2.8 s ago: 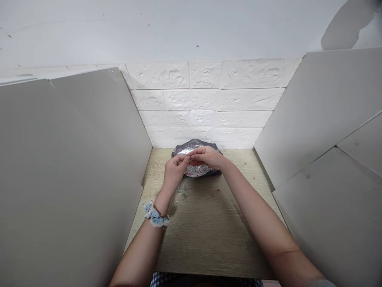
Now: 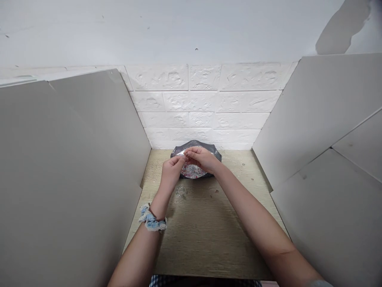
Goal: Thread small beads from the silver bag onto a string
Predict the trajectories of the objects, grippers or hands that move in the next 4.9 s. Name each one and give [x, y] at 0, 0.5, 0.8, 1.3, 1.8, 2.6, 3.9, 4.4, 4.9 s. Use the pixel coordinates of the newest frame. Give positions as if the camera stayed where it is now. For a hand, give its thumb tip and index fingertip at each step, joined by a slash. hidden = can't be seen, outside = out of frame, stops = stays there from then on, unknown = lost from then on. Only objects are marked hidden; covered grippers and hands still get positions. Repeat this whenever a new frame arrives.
right hand: [186, 153]/[185, 155] [186, 154]/[184, 155] [186, 154]/[184, 155] [186, 154]/[184, 156] [186, 155]/[186, 156] [198, 165]/[195, 168] [191, 155]/[190, 156] stops

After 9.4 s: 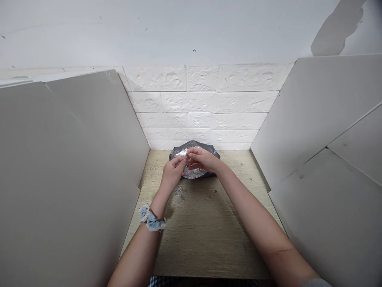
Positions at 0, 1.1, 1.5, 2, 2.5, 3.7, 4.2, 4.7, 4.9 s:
left hand: [187, 159]/[189, 164] [187, 160]/[189, 164] [188, 160]/[189, 163] [188, 160]/[190, 164] [188, 158]/[189, 165] [189, 165]/[190, 174] [183, 165]/[184, 172] [187, 164]/[189, 171] [187, 162]/[188, 168]
right hand: [188, 156]/[188, 157] [188, 156]/[188, 157] [188, 156]/[188, 158] [188, 159]/[187, 160] [186, 163]/[189, 164] [220, 122]/[220, 130] [287, 109]/[279, 114] [191, 143]/[192, 150] [180, 157]/[183, 163]

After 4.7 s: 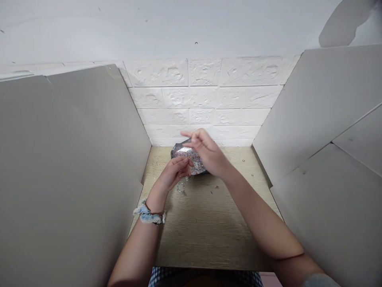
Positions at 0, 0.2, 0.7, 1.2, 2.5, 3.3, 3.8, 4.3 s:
right hand: [193, 138]/[194, 145] [181, 153]/[185, 158] [195, 150]/[199, 156] [236, 114]/[239, 126] [221, 131]/[228, 139] [197, 147]/[193, 159] [325, 93]/[283, 100] [276, 132]/[260, 153]

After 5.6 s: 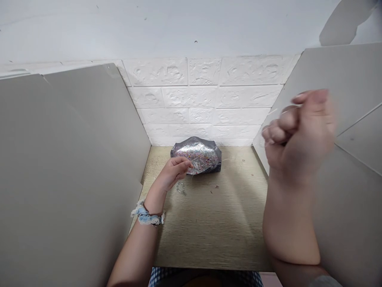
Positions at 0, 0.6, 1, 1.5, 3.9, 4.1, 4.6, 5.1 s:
left hand: [191, 163]/[189, 169] [191, 163]/[190, 168] [191, 163]/[192, 168] [192, 161]/[191, 168] [190, 170]/[193, 173] [190, 170]/[192, 173] [193, 168]/[195, 173] [193, 169]/[197, 173]
right hand: [321, 91]/[296, 107] [223, 124]/[225, 117] [190, 168]/[192, 171] [204, 150]/[212, 164] outside/[368, 97] outside/[371, 98] outside/[348, 104] [257, 140]/[244, 159]

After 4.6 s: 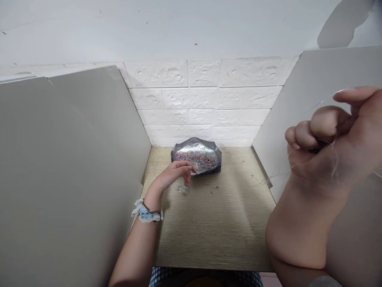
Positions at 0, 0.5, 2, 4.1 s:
left hand: [193, 169]/[195, 174] [193, 169]/[198, 173] [194, 167]/[192, 171] [161, 154]/[159, 148]
right hand: outside/[343, 107] [256, 141]/[243, 159] [208, 165]/[196, 163] [254, 144]/[246, 138]

